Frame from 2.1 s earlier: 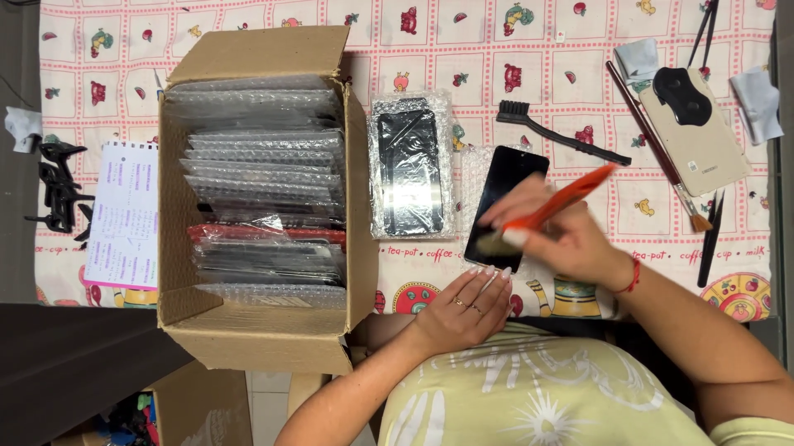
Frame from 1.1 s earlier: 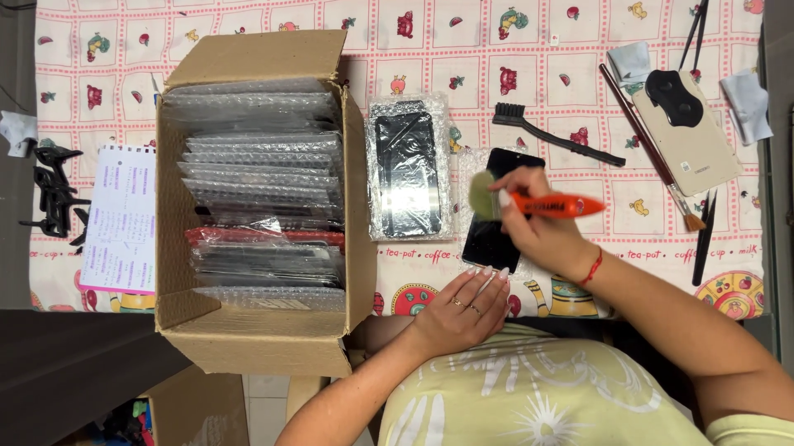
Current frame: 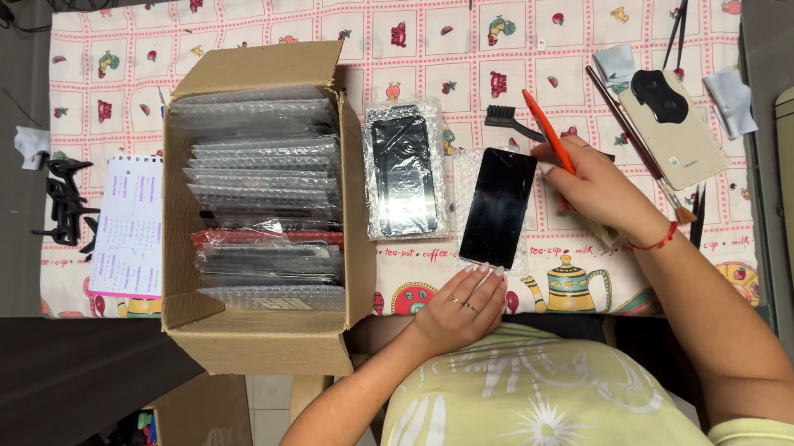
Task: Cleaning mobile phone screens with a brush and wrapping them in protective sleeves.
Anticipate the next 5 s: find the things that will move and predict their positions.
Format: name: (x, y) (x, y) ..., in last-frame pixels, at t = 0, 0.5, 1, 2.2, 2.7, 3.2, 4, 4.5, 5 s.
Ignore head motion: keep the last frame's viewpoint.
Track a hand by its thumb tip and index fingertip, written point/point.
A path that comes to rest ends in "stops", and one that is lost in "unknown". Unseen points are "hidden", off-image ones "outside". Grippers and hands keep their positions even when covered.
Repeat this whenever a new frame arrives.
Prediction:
orange-handled paintbrush: (571, 170) (589, 160) (707, 160) (636, 181) (527, 251) (598, 192) (631, 148) (635, 160) (635, 160)
black phone screen with silver back: (498, 208) (512, 207) (587, 162) (521, 213) (521, 213) (521, 213) (521, 213) (517, 218) (540, 250)
bubble wrap sleeve with white label: (469, 207) (469, 207) (469, 207) (469, 207) (469, 207) (469, 207) (469, 207) (469, 207) (519, 226)
right hand: (549, 168)/(531, 156) (555, 157)/(566, 164) (648, 152)/(650, 168) (617, 172)/(600, 154) (494, 251)/(500, 230) (587, 190)/(574, 186) (620, 150)/(644, 140) (556, 235)/(505, 196) (540, 280)/(532, 221)

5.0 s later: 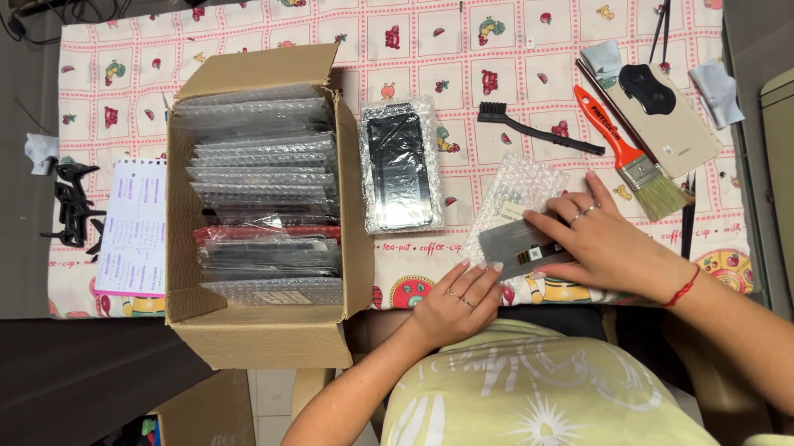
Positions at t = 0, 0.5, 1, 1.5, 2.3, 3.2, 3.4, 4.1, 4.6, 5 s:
black phone screen with silver back: (536, 242) (547, 256) (546, 255) (610, 229) (620, 236) (617, 236) (620, 235) (617, 259) (625, 252) (606, 249)
bubble wrap sleeve with white label: (511, 213) (523, 220) (522, 219) (496, 204) (503, 190) (515, 191) (513, 192) (524, 159) (539, 160) (551, 170)
left hand: (502, 302)/(498, 288) (502, 303)/(499, 286) (499, 302)/(506, 291) (502, 286)/(502, 262) (497, 259)/(508, 241) (501, 260)/(506, 251) (502, 266)/(506, 259) (528, 223)/(524, 219) (551, 228)/(542, 226) (568, 241)/(557, 237)
right hand: (538, 273)/(528, 214) (539, 290)/(552, 236) (547, 294)/(551, 230) (629, 230)/(579, 216) (646, 225)/(576, 229) (644, 221)/(571, 228) (648, 219)/(576, 224) (629, 232)/(572, 273) (639, 215)/(567, 245) (640, 218)/(569, 246)

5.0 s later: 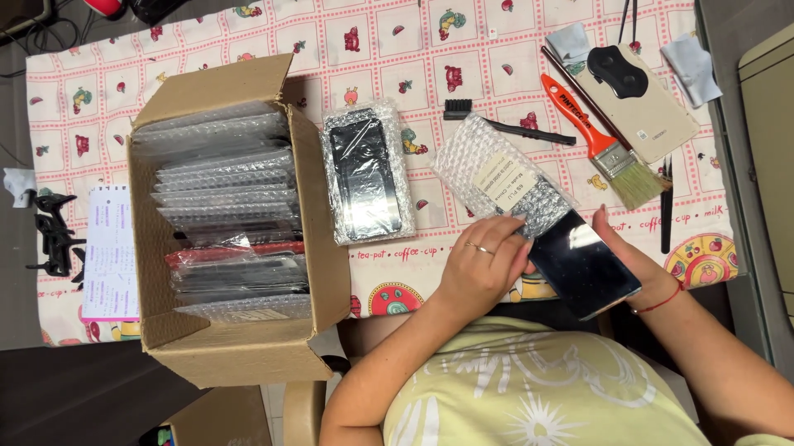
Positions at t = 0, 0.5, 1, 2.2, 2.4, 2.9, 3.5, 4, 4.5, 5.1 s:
black phone screen with silver back: (571, 248) (565, 241) (554, 230) (576, 236) (569, 234) (576, 241) (601, 246) (591, 238) (565, 215) (559, 185)
bubble wrap sleeve with white label: (500, 176) (491, 175) (477, 187) (490, 193) (491, 200) (483, 218) (503, 218) (523, 230) (534, 228) (536, 236)
left hand: (531, 242)/(521, 239) (521, 237)/(512, 237) (512, 239)/(509, 237) (525, 246)/(524, 244) (534, 249)/(535, 247) (517, 272)/(528, 186) (545, 256)/(558, 176) (568, 280)/(567, 178) (550, 275)/(563, 181) (565, 260)/(558, 226)
right hand: (608, 212)/(540, 244) (624, 228)/(550, 238) (634, 250)/(558, 233) (645, 242)/(626, 218) (633, 246)/(619, 217) (653, 231)/(627, 213) (695, 236)/(669, 212) (658, 205)/(650, 191) (605, 156)/(628, 167) (646, 153)/(610, 110)

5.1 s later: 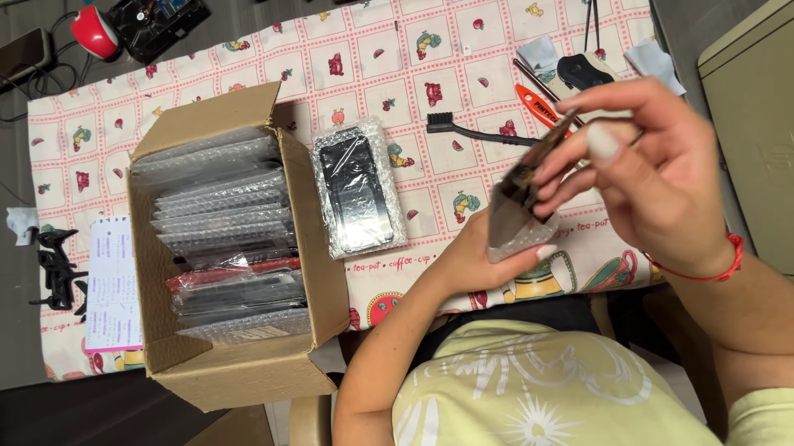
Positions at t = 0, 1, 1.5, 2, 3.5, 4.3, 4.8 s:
black phone screen with silver back: (527, 180) (509, 180) (520, 182) (520, 181) (524, 241) (519, 228) (483, 240)
bubble wrap sleeve with white label: (519, 233) (514, 238) (512, 242) (519, 236) (524, 241) (522, 228) (483, 235)
left hand: (547, 254)/(538, 222) (539, 257)/(542, 189) (535, 269)/(530, 216) (544, 267)/(547, 193) (552, 280)/(548, 198) (541, 286)/(527, 171) (478, 211)/(473, 197)
right hand: (598, 144)/(566, 108) (523, 262)/(525, 219) (530, 260)/(531, 246) (541, 238)/(549, 201) (581, 236)/(541, 238) (518, 285)/(530, 248) (556, 158)/(540, 136)

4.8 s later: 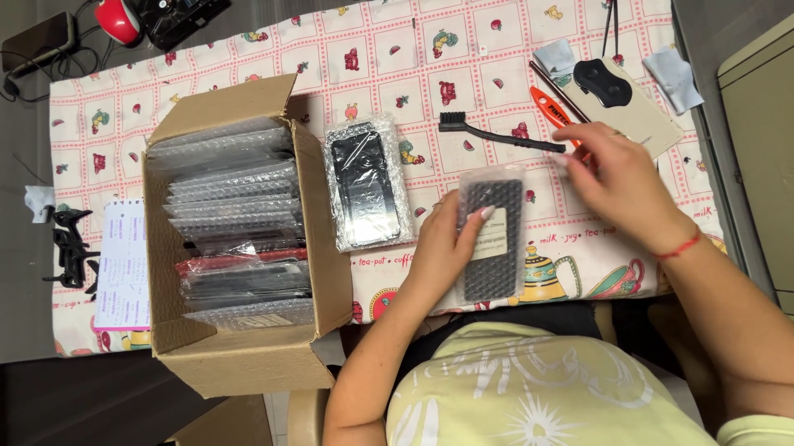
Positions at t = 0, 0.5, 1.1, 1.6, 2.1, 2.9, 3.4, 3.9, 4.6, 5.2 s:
orange-handled paintbrush: (571, 130) (588, 140) (513, 189) (450, 117) (416, 214) (409, 194) (426, 128) (475, 165) (448, 155) (438, 203)
black phone screen with silver back: (491, 240) (487, 234) (464, 219) (464, 219) (464, 219) (464, 219) (464, 219) (461, 222) (470, 228) (464, 220)
bubble wrap sleeve with white label: (491, 235) (487, 232) (464, 216) (464, 216) (464, 216) (464, 216) (464, 216) (460, 219) (468, 224) (461, 217)
left hand: (488, 211)/(483, 197) (515, 290)/(509, 257) (467, 295)/(478, 279) (466, 296)/(475, 282) (462, 297)/(469, 285) (458, 300)/(467, 285) (457, 299)/(465, 285) (454, 293)/(460, 281) (453, 298)/(460, 282) (467, 300)/(476, 287)
right hand: (569, 161)/(555, 138) (587, 163)/(594, 139) (525, 225)/(521, 220) (492, 139)/(497, 135) (453, 247)/(448, 244) (443, 209)/(444, 201) (481, 134)/(483, 129) (499, 171)/(489, 163) (494, 148)/(475, 159) (474, 218)/(457, 215)

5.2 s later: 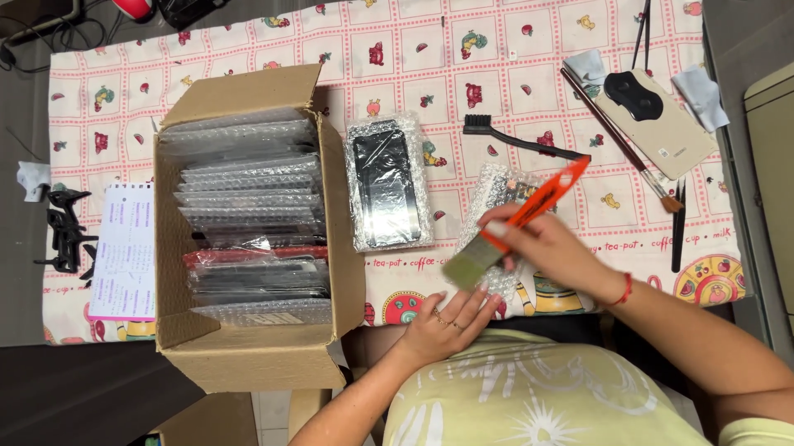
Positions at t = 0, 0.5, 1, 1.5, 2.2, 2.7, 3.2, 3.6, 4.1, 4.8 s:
orange-handled paintbrush: (515, 223) (509, 200) (529, 193) (509, 316) (568, 167) (521, 320) (543, 278) (551, 272) (582, 153) (515, 316)
right hand: (499, 228)/(480, 223) (487, 209)/(476, 202) (504, 187)/(494, 175) (482, 315)/(474, 310) (539, 169)/(531, 159) (496, 315)/(489, 303) (531, 288)/(509, 286) (535, 285)/(517, 287) (557, 159)/(551, 159) (496, 321)/(492, 325)

